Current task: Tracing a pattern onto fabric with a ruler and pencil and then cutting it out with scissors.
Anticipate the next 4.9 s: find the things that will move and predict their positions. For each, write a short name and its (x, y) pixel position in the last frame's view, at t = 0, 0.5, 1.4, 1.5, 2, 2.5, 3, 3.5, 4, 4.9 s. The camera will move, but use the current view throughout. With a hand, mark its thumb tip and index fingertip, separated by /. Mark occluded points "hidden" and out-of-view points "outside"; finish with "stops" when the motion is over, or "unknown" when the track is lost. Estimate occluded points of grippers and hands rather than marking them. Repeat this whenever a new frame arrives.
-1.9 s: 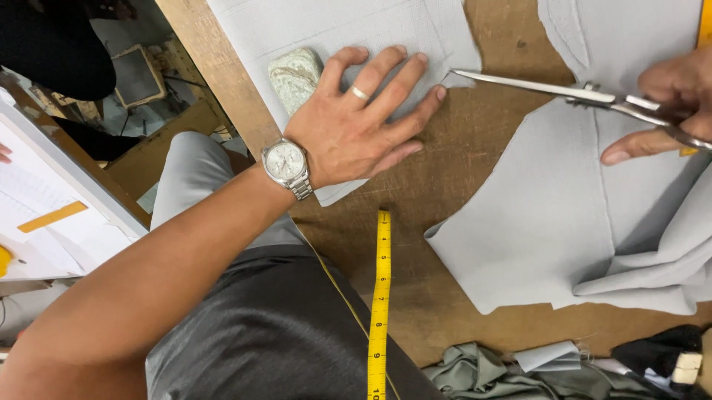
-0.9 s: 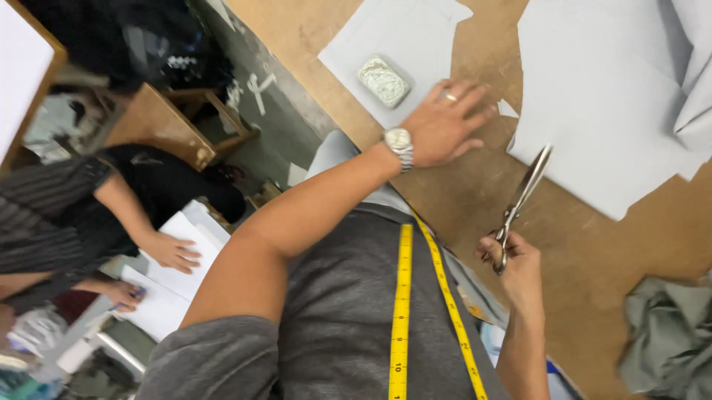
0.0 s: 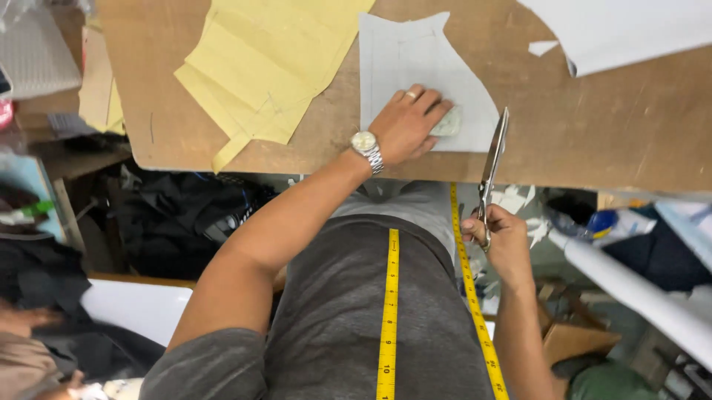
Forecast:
metal tailor's scissors: (488, 181) (408, 221) (368, 185) (368, 186) (366, 188) (367, 175) (369, 153) (371, 135) (370, 114) (370, 88)
small light grey fabric piece: (417, 78) (428, 88) (419, 96) stops
pale green stone weight: (442, 119) (457, 106) (460, 111) stops
left hand: (434, 140)/(449, 106) (422, 105)/(431, 77) (361, 137)/(360, 137) (361, 137)/(361, 138) (361, 141)/(361, 142) (361, 143)/(360, 143) stops
right hand: (461, 221)/(472, 228) (395, 253)/(399, 259) (350, 217)/(357, 224) (350, 217)/(358, 224) (347, 219)/(358, 233) (343, 200)/(356, 216) (345, 179)/(360, 196) (348, 163)/(362, 183) (349, 135)/(362, 161) (347, 111)/(361, 142)

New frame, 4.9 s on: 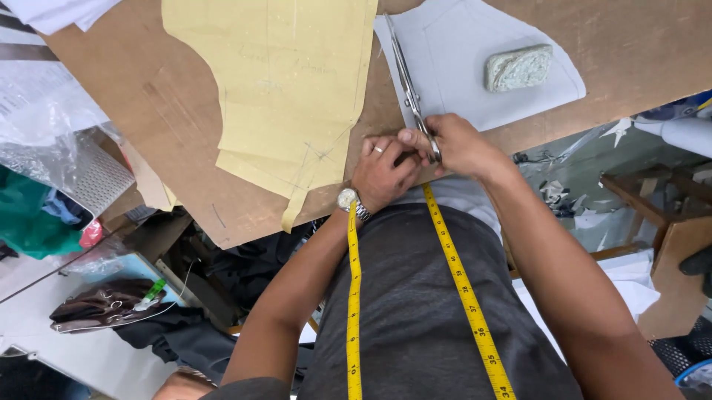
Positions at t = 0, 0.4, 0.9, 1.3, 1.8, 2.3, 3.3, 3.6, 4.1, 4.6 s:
metal tailor's scissors: (412, 98) (439, 158) (555, 178) (561, 159) (553, 158) (593, 123) (623, 133) (608, 120) (603, 113) (597, 111)
small light grey fabric piece: (473, 61) (473, 61) (475, 63) (478, 60) (479, 65) (473, 48) (491, 83) stops
pale green stone weight: (518, 68) (518, 68) (510, 65) (499, 62) (501, 65) (508, 65) (466, 95) stops
long grey fabric strip: (389, 67) (367, 157) (349, 174) stops
left hand: (423, 161)/(420, 158) (325, 186)/(322, 180) (525, 122)/(537, 105) (556, 106)/(569, 89) (548, 105)/(573, 85) (512, 95)/(522, 43) (572, 96)/(559, 76) stops
right hand: (398, 135)/(421, 156) (450, 204)/(468, 208) (534, 204)/(534, 221) (532, 186)/(550, 208) (528, 186)/(545, 206) (587, 169)/(618, 175) (647, 171)/(653, 174) (621, 164)/(645, 158) (603, 158)/(643, 144) (600, 157)/(621, 150)

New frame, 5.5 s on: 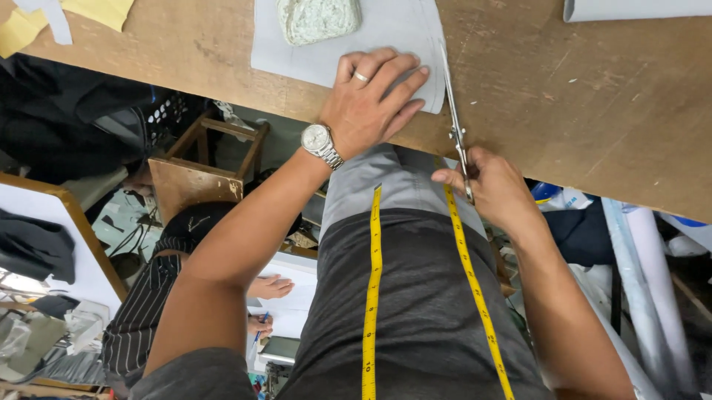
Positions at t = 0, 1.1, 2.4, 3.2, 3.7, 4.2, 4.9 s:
metal tailor's scissors: (456, 128) (458, 98) (445, 65) (430, 43) (420, 33) (406, 32) (387, 19)
left hand: (425, 97)/(426, 69) (425, 97)/(424, 70) (424, 94)/(423, 68) (420, 95)/(426, 68) (359, 20)/(362, 13) outside outside
right hand: (434, 173)/(465, 182) (444, 153)/(474, 159) (438, 131)/(486, 132) (423, 113)/(463, 122) (406, 110)/(454, 117) (377, 102)/(430, 117) (346, 78)/(398, 105)

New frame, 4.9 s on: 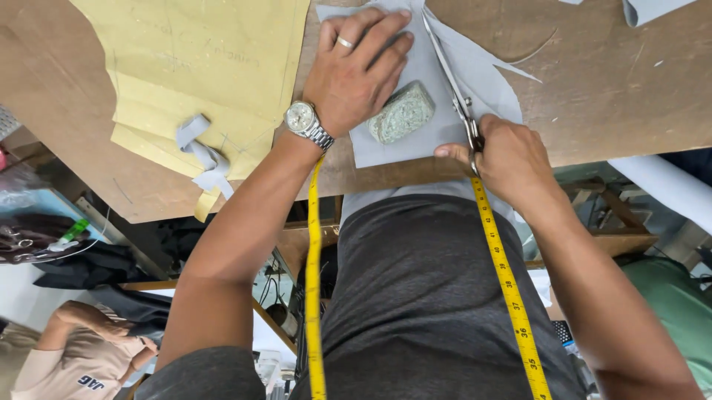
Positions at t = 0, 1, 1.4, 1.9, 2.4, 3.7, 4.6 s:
metal tailor's scissors: (461, 103) outside outside stops
small light grey fabric piece: (421, 78) (412, 89) (400, 118) stops
pale green stone weight: (402, 112) (402, 116) (425, 121) (396, 157) stops
yellow-orange ruler: hidden hidden hidden outside outside (426, 8) (431, 14)
left hand: (405, 51)/(408, 34) (415, 124)/(404, 83) (424, 116)/(415, 74) (442, 160)/(408, 144) (466, 57)/(412, 45) (436, 42)/(382, 56) (397, 51)/(414, 40)
right hand: (434, 150)/(481, 147) (656, 89)/outside (710, 19)/outside outside outside outside outside

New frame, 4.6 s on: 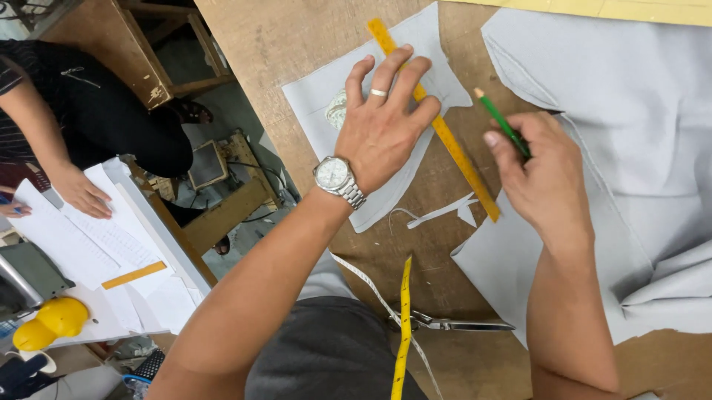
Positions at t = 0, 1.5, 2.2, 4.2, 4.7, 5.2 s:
yellow-orange ruler: (436, 120) (440, 115) (424, 98) hidden hidden (448, 90)
green pencil: (503, 123) (450, 80) (456, 76) hidden hidden hidden
left hand: (407, 98)/(421, 110) (450, 127)/(412, 73) (443, 127)/(410, 75) unknown
right hand: (496, 133)/(498, 129) (473, 94)/(460, 73) (458, 99)/(465, 102) unknown

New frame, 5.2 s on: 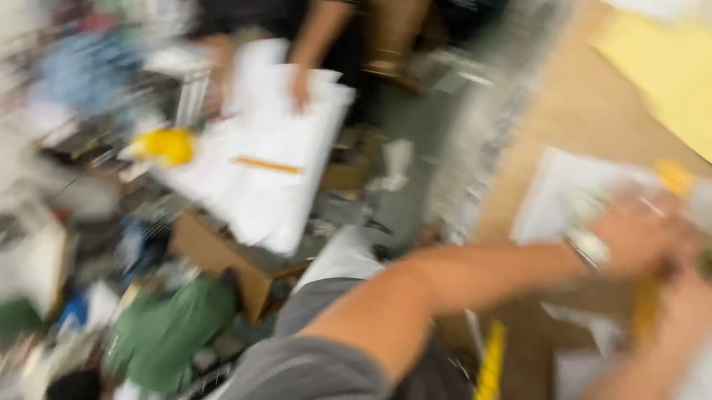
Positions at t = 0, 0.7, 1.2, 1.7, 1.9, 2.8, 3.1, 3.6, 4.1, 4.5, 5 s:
yellow-orange ruler: (656, 256) outside (703, 303) (684, 275) (677, 264) (684, 255) (681, 257) (682, 256) (682, 260) (682, 271) (679, 264)
green pencil: hidden hidden hidden hidden outside outside outside outside outside outside (687, 315)
left hand: (675, 252)/(690, 243) outside unknown
right hand: (648, 183)/(630, 188) (648, 399)/outside unknown

